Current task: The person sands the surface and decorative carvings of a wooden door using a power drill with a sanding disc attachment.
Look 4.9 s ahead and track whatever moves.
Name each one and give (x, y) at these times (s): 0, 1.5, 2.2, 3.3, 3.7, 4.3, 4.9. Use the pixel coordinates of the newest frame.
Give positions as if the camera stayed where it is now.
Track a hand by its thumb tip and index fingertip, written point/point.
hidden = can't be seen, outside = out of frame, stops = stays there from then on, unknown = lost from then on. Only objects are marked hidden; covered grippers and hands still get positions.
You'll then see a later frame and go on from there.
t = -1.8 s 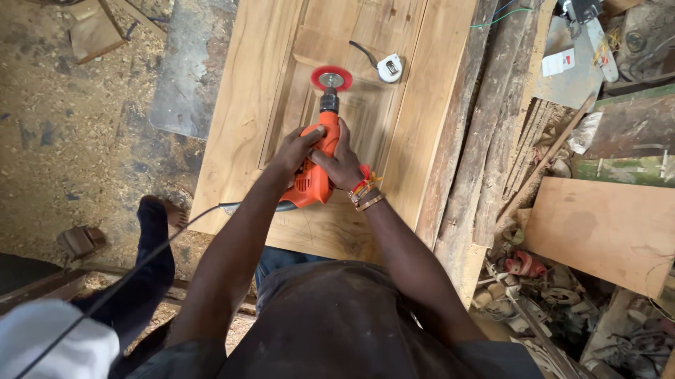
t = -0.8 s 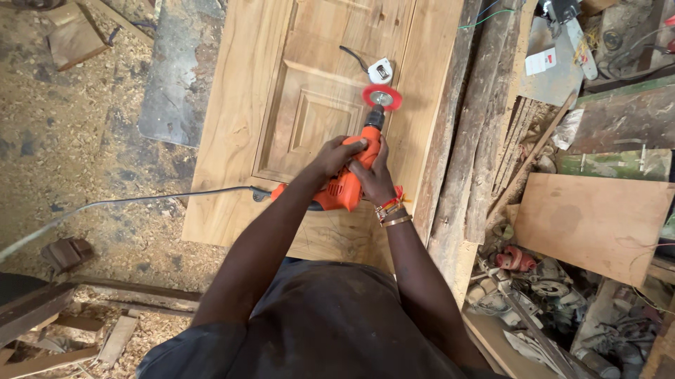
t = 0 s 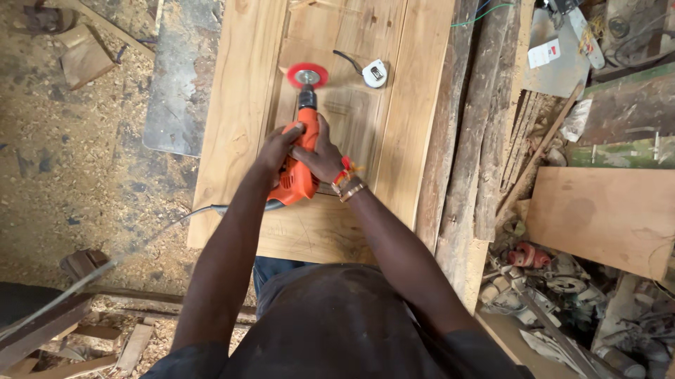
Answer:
orange power drill with red sanding disc: (302, 151) (333, 199) (303, 234) (287, 196) (278, 229) (300, 180) (287, 216)
left hand: (301, 127)/(306, 128) (335, 178)/(339, 176) (299, 212)/(305, 207) (282, 173)/(289, 169) (268, 207)/(278, 202) (275, 158)/(287, 155) (267, 201)/(273, 192)
right hand: (295, 150)/(321, 114) (327, 197)/(356, 164) (292, 236)/(325, 194) (281, 194)/(309, 149) (270, 230)/(297, 182) (289, 178)/(287, 134) (280, 221)/(273, 172)

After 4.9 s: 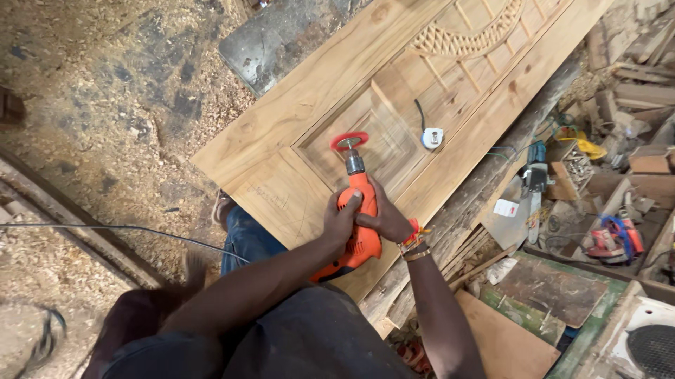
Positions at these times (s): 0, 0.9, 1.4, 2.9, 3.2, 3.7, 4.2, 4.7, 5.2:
orange power drill with red sanding disc: (361, 216) (358, 252) (341, 243) (333, 206) (331, 250) (363, 270) (395, 264) (397, 283) (397, 282)
left hand: (357, 193)/(352, 190) (320, 301)/(321, 264) (309, 289)/(310, 260) (302, 258)/(299, 232) (307, 299)/(299, 271) (338, 325)/(332, 295) (369, 321)/(366, 286) (387, 255)/(383, 229) (383, 177)/(374, 141)
right hand: (357, 217)/(368, 174) (356, 253)/(383, 229) (340, 239)/(363, 211) (330, 203)/(349, 173) (328, 249)/(355, 215) (385, 260)/(367, 246) (427, 258)/(395, 232) (427, 275)/(395, 249) (429, 276)/(393, 250)

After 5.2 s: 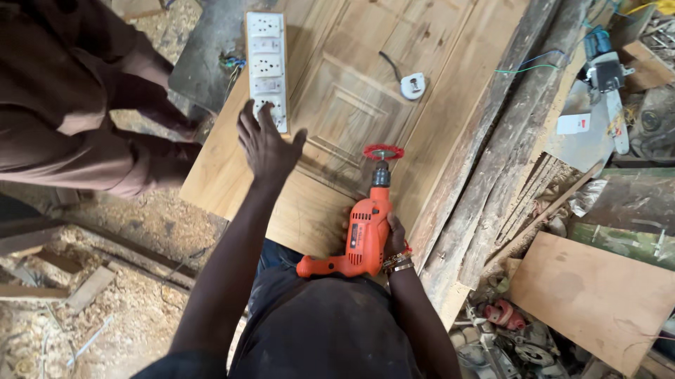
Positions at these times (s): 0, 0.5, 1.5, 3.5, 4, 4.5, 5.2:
orange power drill with red sanding disc: (368, 228) (371, 238) (362, 224) (334, 220) (338, 201) (359, 179) (373, 192)
left hand: (302, 134)/(269, 104) (271, 156)/(245, 135) (321, 194)/(319, 199) (333, 203)/(326, 193) (337, 145)/(337, 150) (362, 222)/(348, 206) (382, 250)/(358, 212)
right hand: (393, 212)/(359, 199) (394, 221)/(358, 206) (383, 204)/(353, 199) (332, 200)/(329, 202) (341, 176)/(343, 177) (363, 158)/(350, 158) (372, 170)/(368, 165)

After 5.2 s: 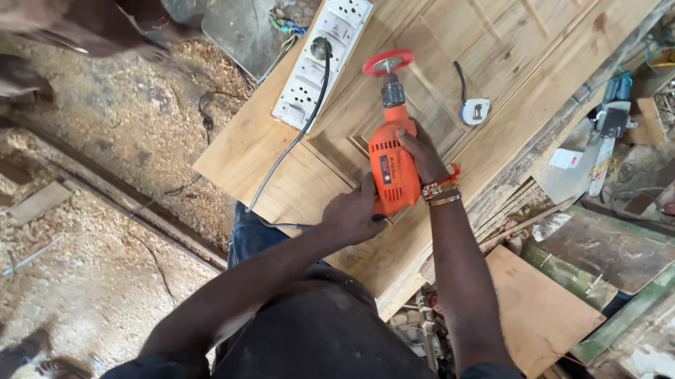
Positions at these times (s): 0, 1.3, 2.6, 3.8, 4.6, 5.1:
orange power drill with red sanding disc: (393, 158) (358, 191) (463, 54) outside outside outside
white tape measure: (475, 111) (475, 111) (475, 111) outside (286, 115) (286, 115)
left hand: (382, 226)/(368, 174) (331, 247)/(330, 197) (448, 126)/(433, 72) (507, 38)/outside (547, 41)/(511, 19) (568, 64)/(539, 27)
right hand: (401, 132)/(396, 123) (370, 163)/(367, 158) (474, 22)/(460, 25) outside outside outside

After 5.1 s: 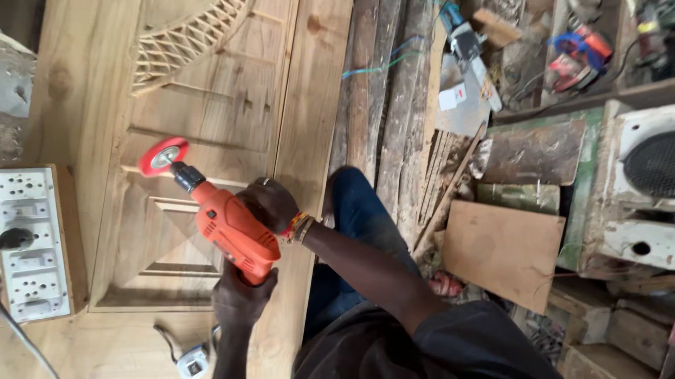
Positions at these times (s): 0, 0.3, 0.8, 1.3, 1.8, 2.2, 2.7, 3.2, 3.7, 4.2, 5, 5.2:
orange power drill with red sanding disc: (234, 226) (242, 235) (187, 249) (152, 195) (148, 200) (141, 245) (114, 278) (140, 247) (179, 166) (184, 142) (211, 109) (226, 116)
left hand: (275, 271)/(240, 250) (287, 275)/(245, 253) (110, 277)/(54, 281) (123, 264)/(74, 260) (105, 271)/(59, 271) (103, 275)/(54, 275) (97, 280)/(61, 277) (103, 270)/(62, 276) (80, 273)/(47, 274) (206, 179)/(156, 169) (256, 139)/(213, 132) (270, 146)/(230, 143)
right hand: (246, 210)/(240, 198) (233, 228)/(220, 211) (164, 256)/(151, 224) (128, 197)/(119, 180) (126, 206)/(118, 181) (119, 251)/(111, 228) (93, 288)/(79, 260) (120, 253)/(113, 227) (156, 167)/(151, 147) (164, 141)/(154, 124) (185, 97)/(188, 88) (202, 107)/(201, 97)

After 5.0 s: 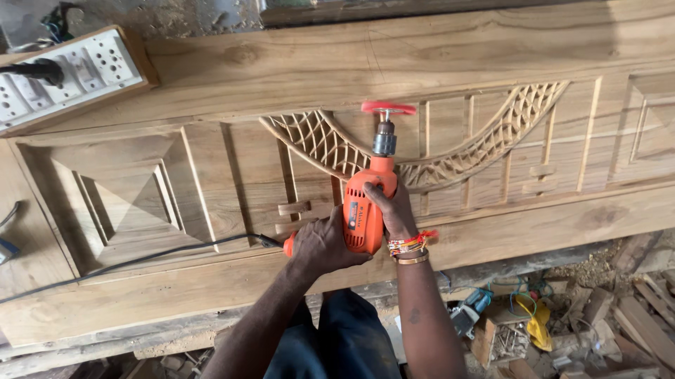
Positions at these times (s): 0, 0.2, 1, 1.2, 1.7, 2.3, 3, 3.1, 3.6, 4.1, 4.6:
orange power drill with red sanding disc: (366, 205) (367, 217) (423, 242) (409, 249) (379, 257) (348, 250) (351, 253) (350, 252) (337, 248) (323, 246) (305, 239)
left hand: (367, 257)/(344, 212) (366, 268)/(342, 226) (421, 285)/(397, 240) (408, 289)/(384, 257) (377, 301)/(354, 265) (346, 301)/(323, 258) (347, 307)/(327, 260) (347, 306)/(327, 258) (337, 302)/(315, 250) (320, 300)/(299, 256) (307, 292)/(283, 245)
right hand: (366, 186)/(368, 175) (366, 202)/(368, 188) (427, 218)/(431, 209) (412, 226)/(417, 216) (379, 234)/(387, 224) (342, 228)/(352, 215) (353, 230)/(361, 222) (351, 229)/(360, 222) (337, 224)/(347, 215) (321, 221)/(332, 215) (296, 216)/(311, 208)

